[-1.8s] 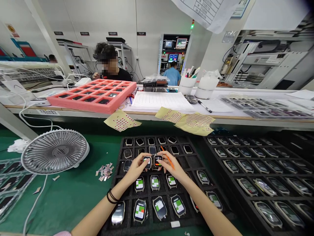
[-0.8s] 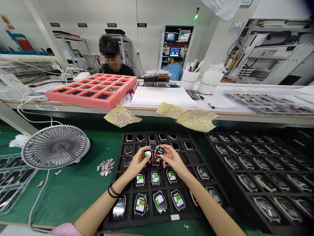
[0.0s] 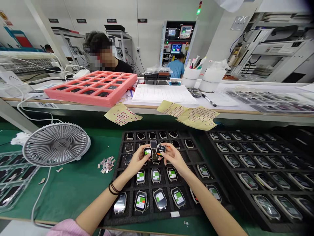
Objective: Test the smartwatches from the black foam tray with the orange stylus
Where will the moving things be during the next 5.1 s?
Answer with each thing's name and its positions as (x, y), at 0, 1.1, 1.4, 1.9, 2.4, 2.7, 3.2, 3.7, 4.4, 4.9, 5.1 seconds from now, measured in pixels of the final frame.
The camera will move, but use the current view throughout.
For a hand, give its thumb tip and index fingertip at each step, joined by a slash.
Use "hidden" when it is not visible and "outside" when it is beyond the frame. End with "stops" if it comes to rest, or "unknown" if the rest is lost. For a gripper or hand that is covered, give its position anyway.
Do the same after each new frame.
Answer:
right hand: (161, 153)/(161, 145) (161, 152)/(161, 145) (162, 152)/(161, 145) (162, 152)/(161, 145) (161, 152)/(161, 145) (162, 152)/(161, 146) (161, 152)/(160, 146) (160, 153)/(160, 149) (160, 153)/(159, 149) (159, 154)/(158, 150) (158, 157)/(157, 151)

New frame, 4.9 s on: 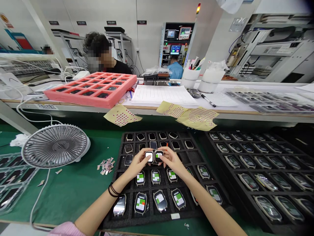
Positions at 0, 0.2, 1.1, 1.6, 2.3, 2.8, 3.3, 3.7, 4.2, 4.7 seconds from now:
silver smartwatch: (159, 156) (159, 157) (164, 157) (162, 152) stops
left hand: (151, 155)/(153, 151) (151, 155)/(153, 151) (148, 151)/(152, 149) (151, 156)/(150, 145) (151, 155)/(150, 145) (151, 155)/(151, 145) (146, 150)/(152, 149) (151, 154)/(150, 143) (151, 154)/(151, 147) (146, 150)/(149, 146)
right hand: (159, 156)/(158, 151) (158, 158)/(157, 152) (162, 150)/(159, 151) (159, 159)/(161, 146) (161, 154)/(161, 144) (163, 151)/(161, 145) (163, 150)/(161, 145) (162, 152)/(161, 145) (160, 155)/(161, 146) (163, 151)/(162, 146)

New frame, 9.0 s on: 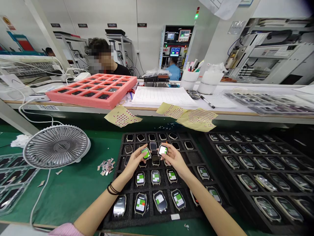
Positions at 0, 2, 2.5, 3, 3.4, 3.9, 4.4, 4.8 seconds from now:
silver smartwatch: (163, 151) (167, 157) (166, 156) (166, 155) (165, 154) (165, 153) (165, 152) (160, 155)
left hand: (148, 152)/(148, 144) (148, 157)/(149, 148) (150, 159)/(150, 149) (153, 164)/(147, 147) (152, 160)/(147, 148) (152, 159)/(149, 147) (149, 152)/(148, 146) (152, 161)/(151, 146)

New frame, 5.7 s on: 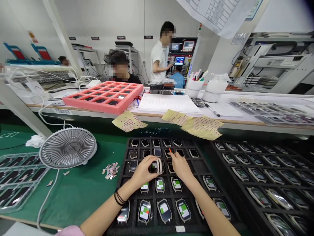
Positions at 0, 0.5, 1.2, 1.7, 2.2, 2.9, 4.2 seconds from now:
orange stylus: (171, 153) (172, 153) (180, 160) (180, 160) (179, 162) (185, 158) (221, 176)
silver smartwatch: (156, 167) (154, 164) (155, 165) (155, 165) (156, 167) (157, 167) (197, 170)
silver smartwatch: (160, 167) (158, 163) (159, 164) (159, 164) (160, 166) (161, 166) (201, 171)
left hand: (160, 173)/(161, 159) (160, 171)/(159, 157) (161, 171)/(160, 158) (161, 172)/(160, 158) (162, 173)/(161, 159) (163, 175)/(162, 160) (212, 186)/(213, 169)
right hand: (174, 159)/(168, 154) (177, 153)/(173, 151) (176, 155)/(169, 166) (175, 156)/(169, 166) (174, 158)/(168, 168) (178, 155)/(173, 163) (209, 174)/(216, 174)

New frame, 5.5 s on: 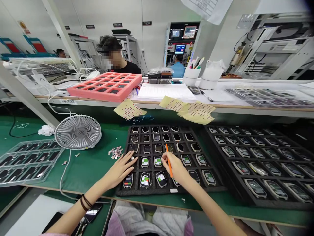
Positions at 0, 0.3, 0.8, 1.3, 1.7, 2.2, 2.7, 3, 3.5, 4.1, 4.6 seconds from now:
orange stylus: (169, 161) (162, 161) (161, 161) (166, 146) (171, 134) (171, 135) (172, 136) (171, 139) (169, 141) stops
silver smartwatch: (144, 161) (144, 161) (144, 161) (146, 158) (149, 159) (151, 152) (152, 144) (153, 139) (149, 143) stops
silver smartwatch: (158, 161) (158, 161) (158, 161) (159, 149) (163, 136) (164, 137) (165, 136) (162, 138) (159, 141) stops
left hand: (133, 169)/(139, 159) (131, 169)/(137, 159) (135, 146)/(135, 144) (136, 159)/(144, 157) (148, 163)/(150, 155) unknown
right hand: (163, 159)/(163, 160) (158, 158)/(156, 159) (157, 156)/(153, 158) (159, 143)/(154, 144) (164, 131)/(159, 132) (165, 132)/(161, 132) (164, 135)/(163, 132) (162, 139)/(162, 134) (161, 141)/(159, 137) stops

